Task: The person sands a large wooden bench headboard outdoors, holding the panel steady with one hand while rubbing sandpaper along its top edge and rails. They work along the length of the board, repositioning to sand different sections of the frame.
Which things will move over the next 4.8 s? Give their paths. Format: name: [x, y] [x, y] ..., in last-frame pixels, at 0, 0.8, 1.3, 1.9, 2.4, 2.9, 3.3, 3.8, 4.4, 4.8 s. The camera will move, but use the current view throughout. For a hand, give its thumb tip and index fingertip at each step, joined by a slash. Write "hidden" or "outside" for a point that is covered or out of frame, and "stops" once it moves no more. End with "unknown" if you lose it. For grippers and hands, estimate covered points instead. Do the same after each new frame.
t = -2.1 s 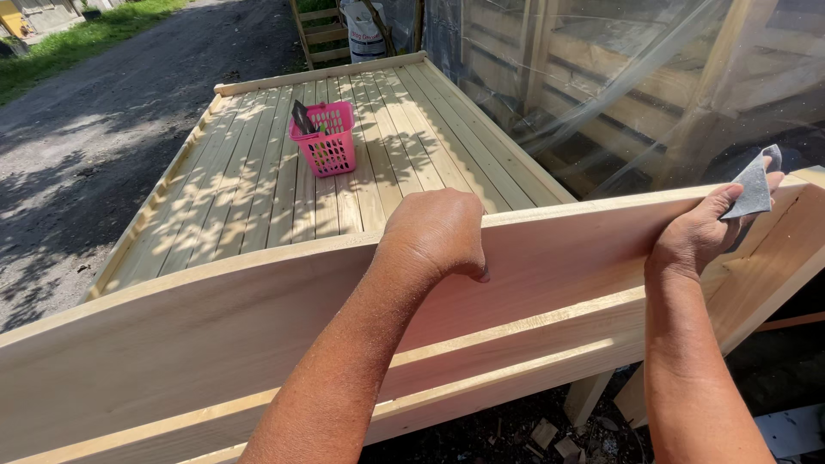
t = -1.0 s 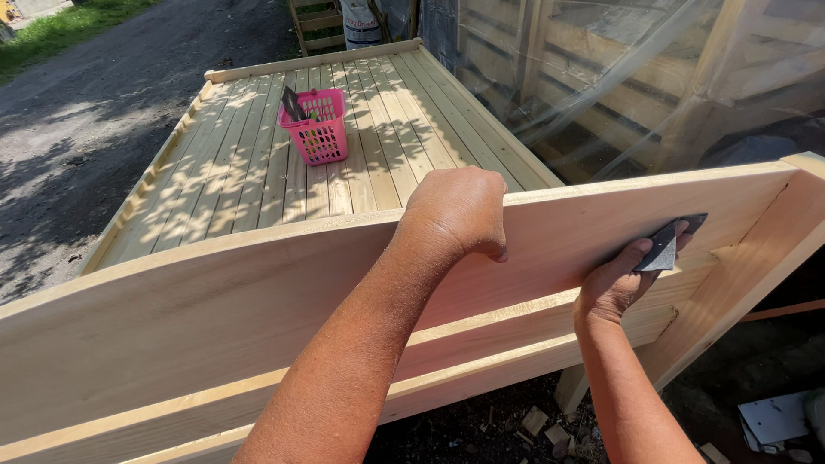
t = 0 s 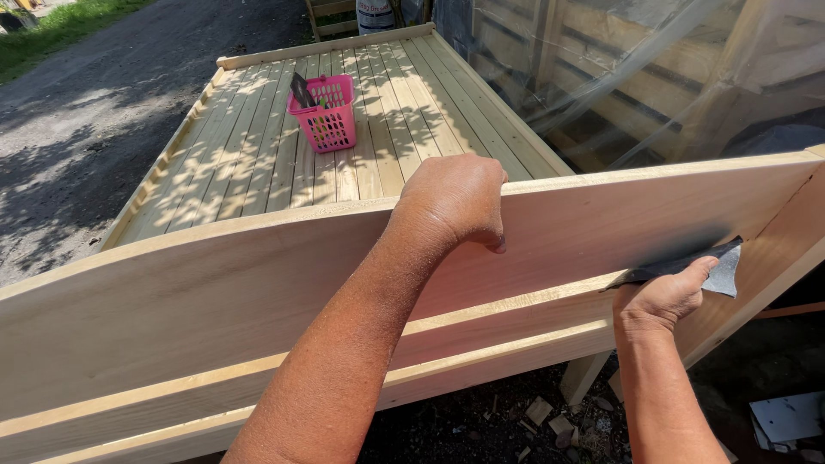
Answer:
dark gray sandpaper sheet: [703, 264] [706, 258] [742, 233] [733, 210] [740, 197] [735, 187] [573, 180] [417, 203] [385, 206] [350, 227]
left hand: [493, 257]/[482, 209] [490, 254]/[483, 203] [488, 253]/[478, 205] [489, 251]/[480, 204] [512, 226]/[488, 203] [406, 179]/[387, 209] [353, 164]/[363, 190] [272, 140]/[306, 165] [232, 138]/[287, 161] [233, 127]/[282, 140]
right hand: [744, 249]/[722, 211] [764, 239]/[728, 209] [744, 208]/[712, 196] [720, 179]/[773, 157] [728, 163]/[789, 140] [719, 159]/[766, 124] [526, 204]/[535, 160] [381, 241]/[371, 199] [349, 233]/[341, 192] [316, 240]/[319, 196]

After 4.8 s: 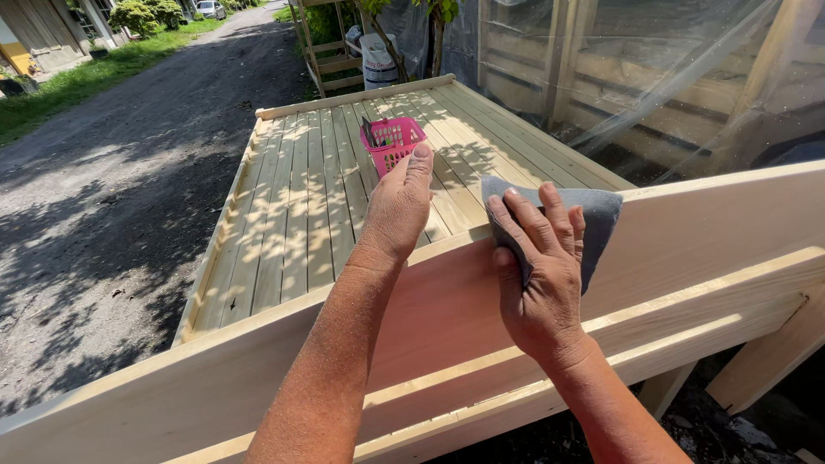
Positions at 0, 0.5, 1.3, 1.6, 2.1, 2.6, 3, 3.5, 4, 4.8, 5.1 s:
dark gray sandpaper sheet: [554, 228] [631, 231] [681, 243] [747, 215] [732, 241] [806, 226] outside outside [779, 247] [696, 286] [754, 271]
left hand: [425, 149]/[437, 163] [503, 227]/[489, 239] [544, 262]/[515, 232] [607, 240]/[552, 226] [649, 210]/[586, 216] [639, 224]/[580, 217] [637, 224]/[577, 219] [633, 222]/[573, 217] [632, 223]/[574, 218] [659, 223]/[614, 210] [630, 232]/[596, 213]
right hand: [520, 242]/[514, 204] [594, 245]/[623, 200] [662, 236]/[701, 196] [724, 209]/[761, 172] [720, 225]/[758, 188] [811, 203]/[817, 190] outside/[818, 189] outside/[822, 184] [787, 225]/[778, 214] [717, 264]/[706, 243] [767, 251]/[735, 225]

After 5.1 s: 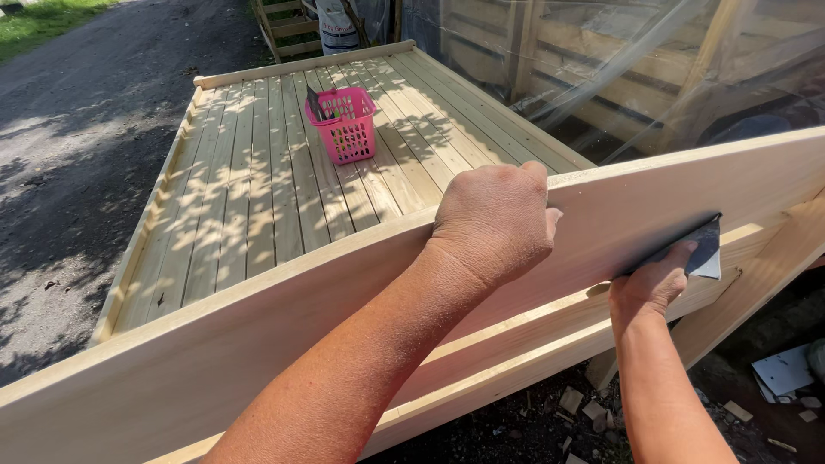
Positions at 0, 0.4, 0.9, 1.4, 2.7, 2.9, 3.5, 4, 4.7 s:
dark gray sandpaper sheet: [692, 249] [622, 280] [634, 277] [629, 281] [742, 231] [688, 250] [756, 211] [739, 200] [725, 198]
left hand: [570, 216]/[537, 195] [579, 209]/[542, 194] [575, 208]/[536, 196] [569, 208]/[529, 197] [631, 186]/[583, 186] [637, 181]/[589, 184] [637, 185]/[586, 191] [654, 182]/[601, 185] [616, 181]/[564, 188]
right hand: [705, 229]/[677, 202] [643, 261]/[625, 233] [655, 259]/[632, 230] [662, 263]/[636, 227] [756, 207]/[712, 179] [703, 227]/[673, 209] [765, 188]/[742, 174] [726, 192]/[753, 160] [699, 201]/[722, 164]

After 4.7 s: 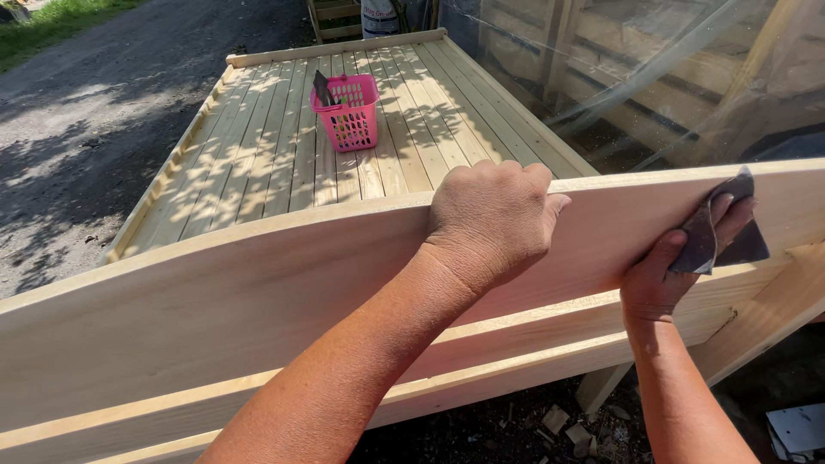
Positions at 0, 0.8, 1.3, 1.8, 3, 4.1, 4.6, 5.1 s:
dark gray sandpaper sheet: [715, 228] [738, 225] [598, 259] [597, 281] [641, 290] [637, 292] [658, 287] [720, 246]
left hand: [569, 198]/[517, 200] [424, 219]/[372, 219] [445, 220]/[390, 227] [461, 211]/[410, 211] [459, 211]/[402, 212] stops
right hand: [683, 229]/[720, 189] [723, 195]/[755, 172] [557, 246]/[606, 210] [590, 257]/[620, 239] [661, 269]/[631, 230] [665, 267]/[640, 234] [685, 271]/[651, 228] [712, 221]/[693, 209]

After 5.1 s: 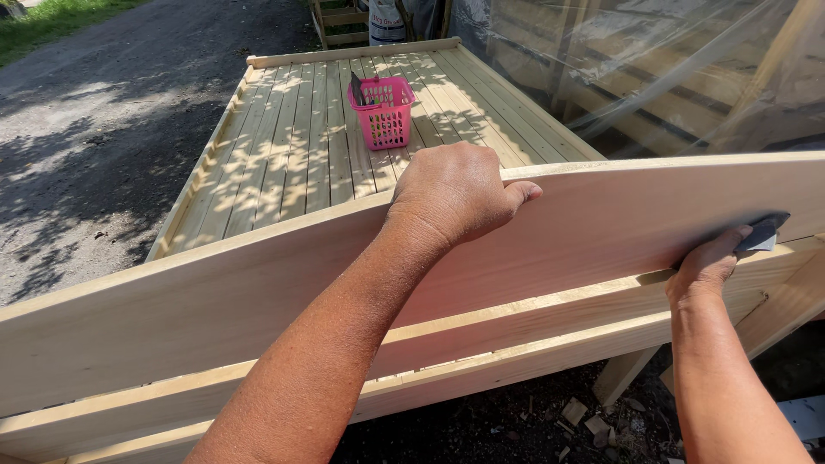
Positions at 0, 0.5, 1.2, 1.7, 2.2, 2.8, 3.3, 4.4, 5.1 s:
dark gray sandpaper sheet: [757, 235] [632, 256] [600, 287] [560, 301] [560, 300] [601, 291] [586, 296] [442, 296] [325, 266]
left hand: [540, 192]/[474, 198] [533, 194]/[483, 186] [423, 225]/[384, 215] [450, 221]/[415, 211] [452, 223]/[415, 211] [437, 225]/[400, 213] [449, 226]/[420, 211] [264, 292]/[274, 277] [247, 226]/[290, 257]
right hand: [752, 211]/[728, 202] [613, 241]/[660, 221] [597, 270]/[575, 244] [559, 278]/[535, 247] [570, 278]/[545, 249] [599, 272]/[575, 245] [587, 274]/[564, 243] [416, 282]/[464, 260] [303, 280]/[334, 230]

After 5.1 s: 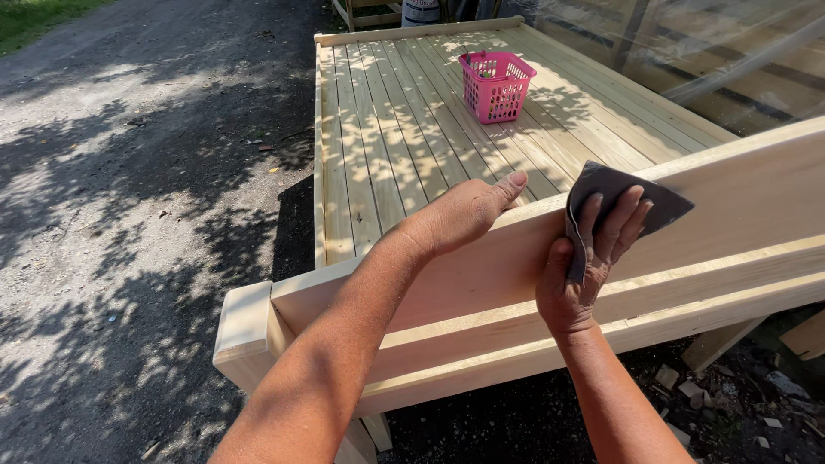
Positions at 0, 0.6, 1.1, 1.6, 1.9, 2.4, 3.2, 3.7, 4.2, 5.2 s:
dark gray sandpaper sheet: [616, 210] [521, 201] [510, 205] [579, 179] [420, 231] [347, 258] [481, 338] [510, 316] [437, 334] [407, 346]
left hand: [518, 176]/[515, 212] [422, 133]/[459, 147] [400, 117]/[442, 137] [276, 167]/[320, 194] [305, 207]/[319, 237] [230, 182]/[296, 188] [396, 244]/[365, 273] [400, 247]/[366, 282] [403, 244]/[374, 275] [407, 244]/[377, 266]
right hand: [590, 223]/[624, 177] [511, 238]/[499, 201] [495, 230]/[484, 188] [522, 206]/[521, 155] [410, 266]/[373, 231] [327, 287]/[284, 245] [451, 349]/[431, 307] [429, 313]/[437, 305] [369, 343]/[359, 316] [345, 368]/[337, 334]

